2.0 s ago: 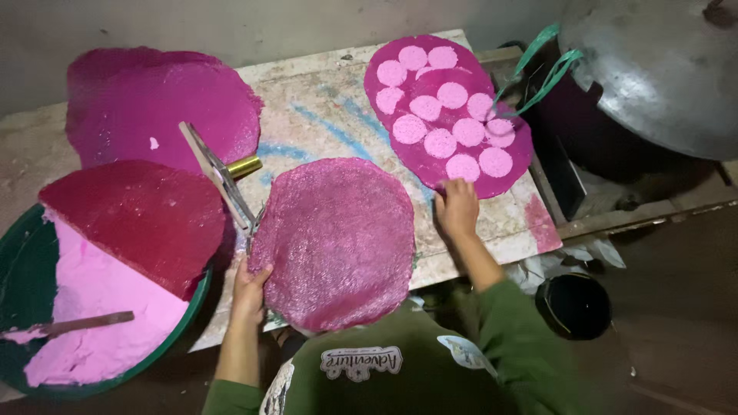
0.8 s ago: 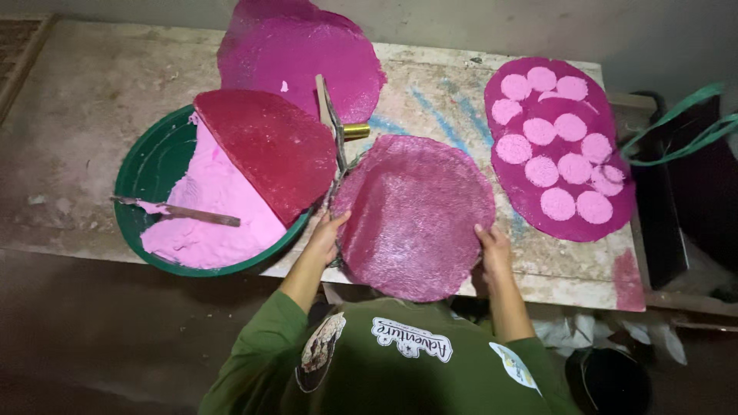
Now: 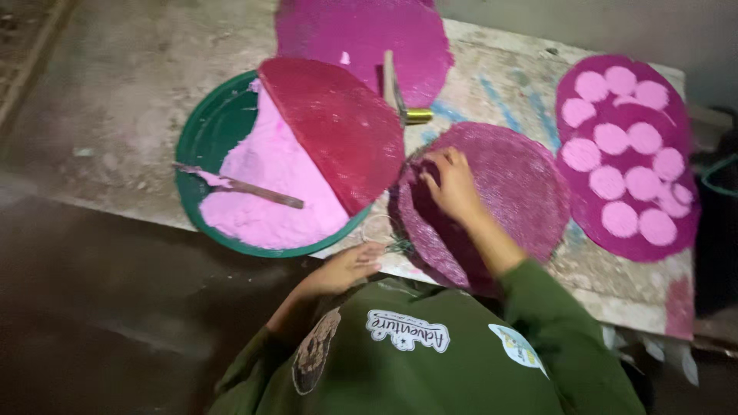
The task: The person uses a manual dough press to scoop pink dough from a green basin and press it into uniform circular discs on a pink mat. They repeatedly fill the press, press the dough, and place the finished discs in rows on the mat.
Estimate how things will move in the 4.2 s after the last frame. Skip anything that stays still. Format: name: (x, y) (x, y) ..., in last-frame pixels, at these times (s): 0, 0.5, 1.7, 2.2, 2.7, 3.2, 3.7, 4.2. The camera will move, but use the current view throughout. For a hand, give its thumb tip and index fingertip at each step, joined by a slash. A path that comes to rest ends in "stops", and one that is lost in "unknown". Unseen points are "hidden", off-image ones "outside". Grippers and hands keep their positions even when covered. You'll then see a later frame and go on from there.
wooden dough press with brass cylinder: (401, 110) (399, 97) (408, 342) (348, 222) (274, 150) (243, 145) (182, 186) (136, 210)
thin white ring mold: (377, 227) (377, 227) (377, 227) (377, 227) (377, 227) (377, 227) (367, 225) (438, 214)
left hand: (377, 266)/(382, 248) (286, 238)/(286, 223) (412, 322)/(443, 318) (295, 226)/(315, 215) (291, 182)/(278, 170) (248, 160)/(205, 129) (199, 202)/(178, 191) (185, 223)/(181, 219)
right hand: (424, 173)/(426, 155) (389, 102)/(399, 111) (498, 393)/(508, 334) (505, 217)/(509, 213) (315, 172)/(302, 124) (244, 170)/(214, 155) (369, 262)/(353, 233) (436, 243)/(438, 237)

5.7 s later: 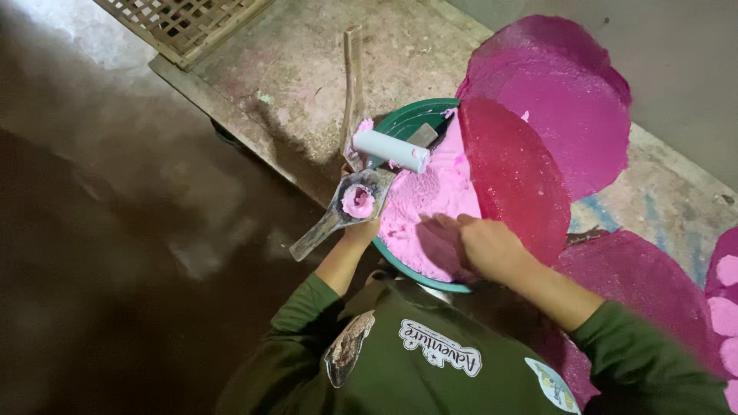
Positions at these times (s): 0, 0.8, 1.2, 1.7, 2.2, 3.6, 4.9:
wooden dough press with brass cylinder: (363, 173) (433, 183) (436, 172) (437, 169) (422, 125) (628, 406) (695, 407)
wooden spatula: (444, 221) (455, 206) (451, 193) (461, 183) (439, 163) (396, 230) (396, 230)
left hand: (393, 197)/(382, 177) (433, 208)/(434, 177) (435, 186)/(440, 155) (441, 178)/(444, 134) (416, 151)/(404, 109) (568, 408)/(584, 387) (608, 313)/(627, 275)
right hand: (469, 245)/(451, 219) (487, 218)/(469, 202) (497, 212)/(477, 187) (485, 213)/(478, 194) (468, 208)/(459, 167) outside outside

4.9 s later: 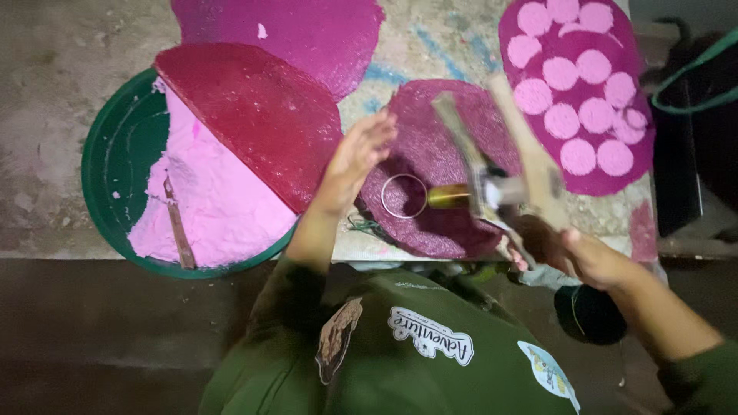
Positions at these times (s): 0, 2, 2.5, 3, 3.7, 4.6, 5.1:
wooden dough press with brass cylinder: (498, 187) (570, 190) (453, 225) (434, 182) (435, 171) (440, 166) (525, 166)
red mesh mat: (263, 115) hidden (267, 65) stops
thin white ring mold: (404, 196) (404, 196) (404, 196) (404, 196) (404, 196) (404, 196) (416, 206)
right hand: (576, 228)/(505, 227) (579, 263)/(519, 226) (502, 241)/(467, 270) (474, 198)/(487, 229) (465, 193)/(473, 203) (468, 188)/(478, 198) (561, 230)/(520, 225)

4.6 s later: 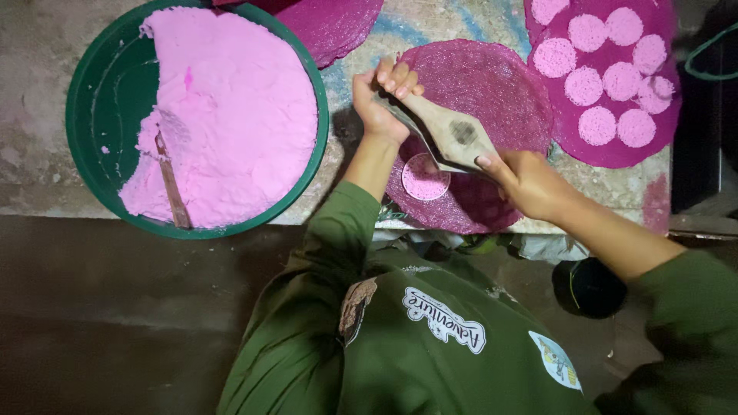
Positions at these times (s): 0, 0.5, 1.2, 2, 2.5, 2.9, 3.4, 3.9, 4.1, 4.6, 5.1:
round dark pink mesh mat: (464, 133) (464, 133) (464, 133) (454, 144) stops
wooden dough press with brass cylinder: (452, 134) (546, 138) (571, 189) (568, 187) (560, 205) (561, 212) (563, 201) (535, 163) (457, 137) (415, 135) (430, 123)
thin white ring mold: (426, 176) (425, 177) (408, 184) (404, 145) (404, 145) (404, 145) (404, 145) (413, 160) (411, 148) stops
left hand: (371, 68)/(380, 81) (416, 189)/(414, 136) (402, 202)/(401, 141) (372, 152)/(354, 115) (417, 246)/(434, 228) (418, 240)/(441, 216) (403, 180)/(419, 163) (412, 178)/(414, 158) (390, 87)/(418, 65) (338, 79)/(348, 97) (360, 66)/(367, 84)
right hand: (481, 159)/(489, 171) (579, 209)/(534, 201) (578, 250)/(535, 220) (577, 246)/(533, 222) (572, 263)/(526, 225) (571, 267)/(523, 234) (574, 256)/(527, 226) (555, 219)/(512, 207) (505, 169)/(490, 196) (443, 147)/(452, 158) (457, 141)/(472, 146)

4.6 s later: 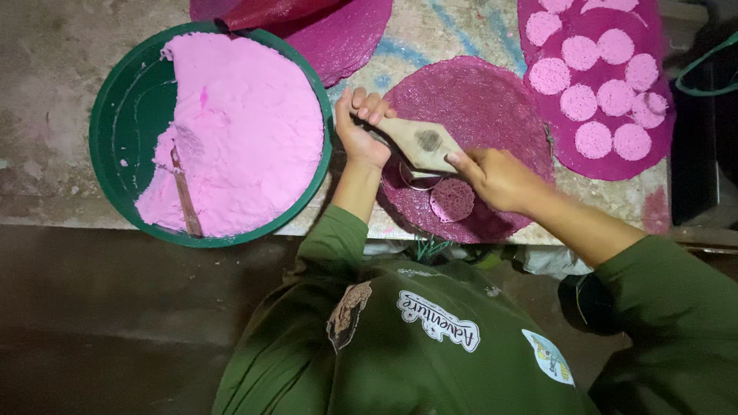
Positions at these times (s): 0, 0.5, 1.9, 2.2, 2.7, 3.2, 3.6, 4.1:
wooden dough press with brass cylinder: (422, 144) (437, 132) (287, 231) (208, 132) (79, 87) (94, 116) (94, 114) (68, 104)
wooden spatula: (184, 194) (184, 194) (184, 194) (193, 190) (206, 183) (201, 98) (178, 100) (202, 128)
left hand: (345, 90)/(355, 108) (367, 78)/(374, 96) (255, 218)/(278, 187) (156, 162)/(198, 143) (119, 111)/(117, 107) (124, 120)/(115, 113) (125, 119)/(112, 105) (99, 116)/(59, 95)
right hand: (451, 154)/(460, 166) (465, 149)/(480, 154) (347, 212)/(366, 190) (282, 46)/(269, 27) (203, 179)/(219, 170) (246, 97)/(225, 103) (215, 99)/(218, 97) (245, 124)/(237, 117)

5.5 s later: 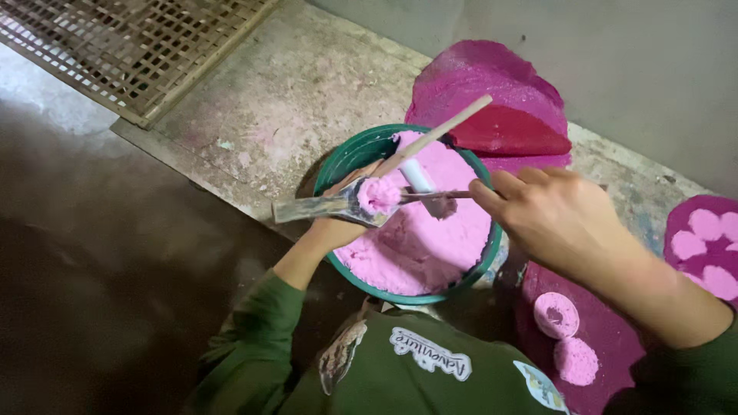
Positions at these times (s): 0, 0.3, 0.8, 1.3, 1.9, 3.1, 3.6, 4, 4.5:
wooden dough press with brass cylinder: (386, 184) (399, 198) (389, 192) (364, 146) (313, 109) (652, 349) (605, 323) (617, 322) (614, 322)
wooden spatula: (438, 195) (419, 214) (409, 208) (395, 209) (402, 232) (419, 247) stops
thin white ring mold: (556, 315) (556, 315) (556, 315) (556, 315) (556, 315) (556, 315) (556, 315) (556, 315) (557, 335)
left hand: (385, 211)/(375, 171) (386, 220)/(386, 209) (387, 203)/(387, 165) (370, 163)/(350, 123) (337, 145)/(333, 143) (666, 369)/(707, 330) (556, 236)/(566, 252) (573, 233)/(582, 250) (534, 319)/(536, 287)
right hand: (511, 218)/(482, 196) (440, 224)/(429, 210) (446, 224)/(438, 209) (423, 231)/(413, 206) (423, 256)/(401, 225) outside/(633, 399) (632, 367)/(615, 394) (644, 364)/(632, 396) (655, 379)/(617, 380)

